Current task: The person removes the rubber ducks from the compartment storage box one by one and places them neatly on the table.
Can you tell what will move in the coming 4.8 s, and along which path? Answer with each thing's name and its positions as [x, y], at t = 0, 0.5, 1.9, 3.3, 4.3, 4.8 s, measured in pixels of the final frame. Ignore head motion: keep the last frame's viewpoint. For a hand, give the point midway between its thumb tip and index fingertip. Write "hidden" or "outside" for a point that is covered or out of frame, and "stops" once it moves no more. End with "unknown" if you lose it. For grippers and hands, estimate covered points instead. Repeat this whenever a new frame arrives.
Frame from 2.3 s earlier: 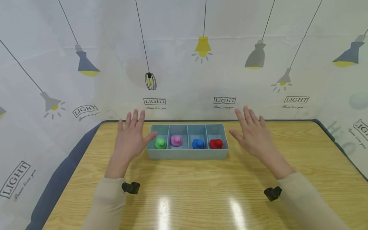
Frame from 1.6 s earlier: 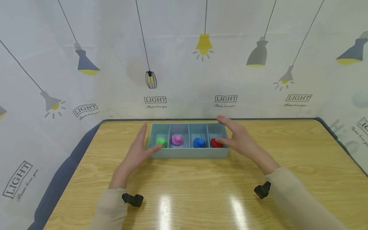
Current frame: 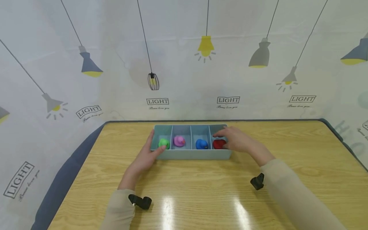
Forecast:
red rubber duck: [219, 144] [217, 144] [238, 132] [242, 144] stops
right hand: [217, 140] [216, 143] [238, 133] [229, 130] [198, 141] [201, 142]

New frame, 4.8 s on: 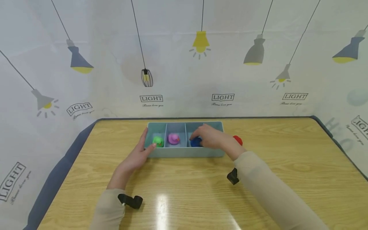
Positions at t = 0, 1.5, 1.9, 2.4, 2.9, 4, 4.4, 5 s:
blue rubber duck: [195, 142] [200, 130] [218, 128] [238, 129] [252, 138] [255, 143] stops
right hand: [196, 139] [199, 127] [216, 126] [236, 127] [248, 135] [251, 140] [248, 134] [226, 126]

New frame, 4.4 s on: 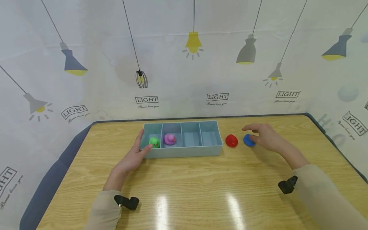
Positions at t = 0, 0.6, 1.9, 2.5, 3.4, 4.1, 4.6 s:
pink rubber duck: [170, 139] [170, 139] [169, 139] [169, 139] [167, 137] [187, 125] [217, 123]
right hand: [243, 133] [221, 125] [168, 136] [169, 136] [167, 137] [187, 125] [216, 124]

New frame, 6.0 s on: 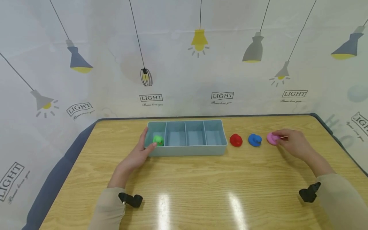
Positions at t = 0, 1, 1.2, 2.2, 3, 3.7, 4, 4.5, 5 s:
green rubber duck: [158, 141] [158, 141] [158, 141] [158, 141] [158, 141] [158, 139] [157, 140] [157, 139] [156, 133]
right hand: [270, 136] [246, 116] [239, 114] [197, 121] [158, 131] [155, 136] [156, 138] [157, 139] [156, 132]

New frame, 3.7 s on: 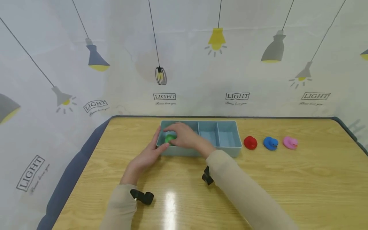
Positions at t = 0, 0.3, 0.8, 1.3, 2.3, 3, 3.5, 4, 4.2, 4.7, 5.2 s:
green rubber duck: [170, 139] [170, 139] [170, 139] [169, 133] [198, 121] [249, 113] [273, 120] [291, 125] [299, 126] [309, 135] [309, 140]
right hand: [167, 135] [168, 137] [169, 139] [169, 131] [198, 121] [247, 114] [271, 121] [288, 125] [295, 125] [305, 132] [305, 137]

